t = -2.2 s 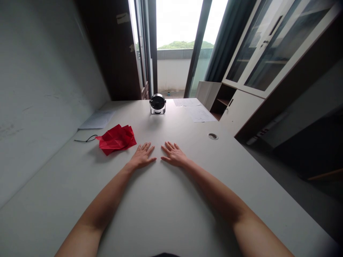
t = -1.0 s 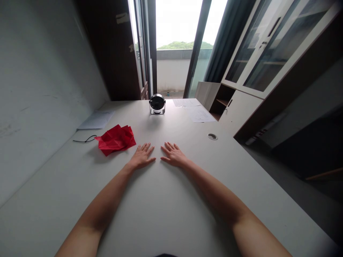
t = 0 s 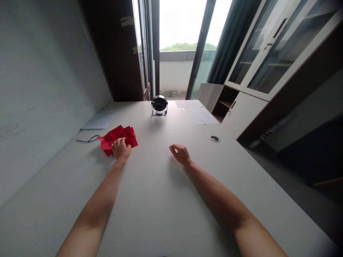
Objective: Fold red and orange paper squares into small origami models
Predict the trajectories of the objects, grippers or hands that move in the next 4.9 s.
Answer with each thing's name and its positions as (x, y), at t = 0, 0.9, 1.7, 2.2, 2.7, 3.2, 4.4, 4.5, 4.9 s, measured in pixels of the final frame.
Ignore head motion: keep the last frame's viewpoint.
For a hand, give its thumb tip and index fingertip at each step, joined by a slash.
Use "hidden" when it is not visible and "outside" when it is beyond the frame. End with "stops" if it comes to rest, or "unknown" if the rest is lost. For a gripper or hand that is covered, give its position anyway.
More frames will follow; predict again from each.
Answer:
red origami paper sheet: hidden (122, 133) (159, 145) (161, 149) (160, 152) (161, 152) (161, 148) stops
left hand: (129, 145)/(127, 139) (131, 141)/(133, 142) (164, 164)/(170, 162) (156, 156)/(159, 151) (149, 152)/(150, 149) (148, 146)/(148, 146) (156, 155)/(156, 147) (153, 151)/(152, 144) (145, 148)/(145, 144)
right hand: (171, 148)/(169, 150) (171, 149)/(170, 151) (168, 146)/(166, 147) (167, 154)/(166, 147) (170, 151)/(169, 150) (174, 145)/(173, 146) stops

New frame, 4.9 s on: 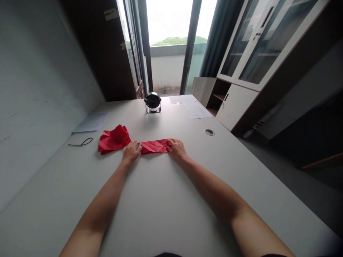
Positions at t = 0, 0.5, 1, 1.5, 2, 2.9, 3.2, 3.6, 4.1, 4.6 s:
red origami paper sheet: (155, 146) (155, 146) (156, 146) (153, 147) (157, 151) (152, 160) (152, 158) (151, 153) (153, 159) (154, 153)
left hand: (141, 147)/(140, 143) (143, 147)/(142, 141) (147, 153)/(153, 150) (148, 153)/(155, 151) (153, 155)/(158, 153) (152, 151)/(153, 153) (151, 150)/(152, 151) (145, 146)/(147, 147) (151, 150)/(153, 150) (145, 147)/(146, 145)
right hand: (168, 146)/(167, 142) (166, 147)/(167, 140) (166, 147)/(165, 137) (161, 150)/(160, 152) (163, 149)/(162, 148) (158, 154)/(160, 156) (159, 153)/(160, 156) (164, 146)/(165, 149) (160, 149)/(160, 149) (163, 147)/(163, 150)

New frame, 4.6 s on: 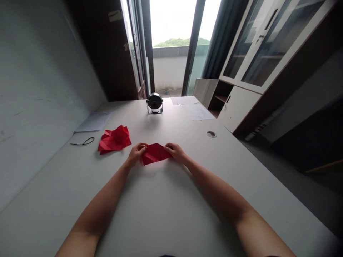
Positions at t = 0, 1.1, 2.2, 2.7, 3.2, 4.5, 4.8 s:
left hand: (147, 148)/(148, 146) (156, 153)/(159, 152) (149, 146)/(149, 146) (150, 147)/(150, 148) stops

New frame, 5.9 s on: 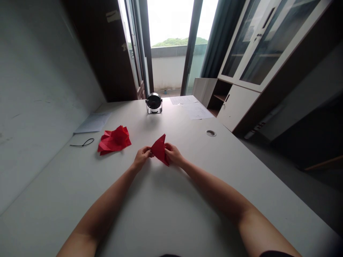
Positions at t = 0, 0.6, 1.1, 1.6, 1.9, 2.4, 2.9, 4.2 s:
left hand: (152, 150)/(153, 150) (159, 156)/(157, 144) (156, 152)/(154, 143) (153, 150)/(154, 142) (157, 154)/(155, 142) (154, 150)/(157, 149) (153, 150)/(155, 151) (154, 150)/(157, 148)
right hand: (164, 150)/(161, 148) (166, 148)/(165, 149) (164, 150)/(160, 146) (166, 150)/(160, 144) (166, 150)/(162, 146) (166, 150)/(164, 149) (167, 146)/(170, 148) (160, 152)/(159, 153)

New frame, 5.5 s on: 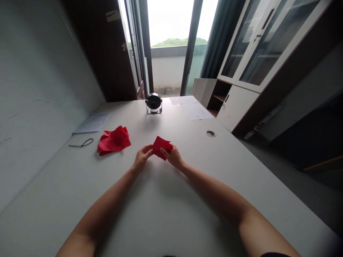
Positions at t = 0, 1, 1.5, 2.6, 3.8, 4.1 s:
red origami paper sheet: (162, 148) (159, 155) (155, 153) (158, 157) (156, 157) (157, 155)

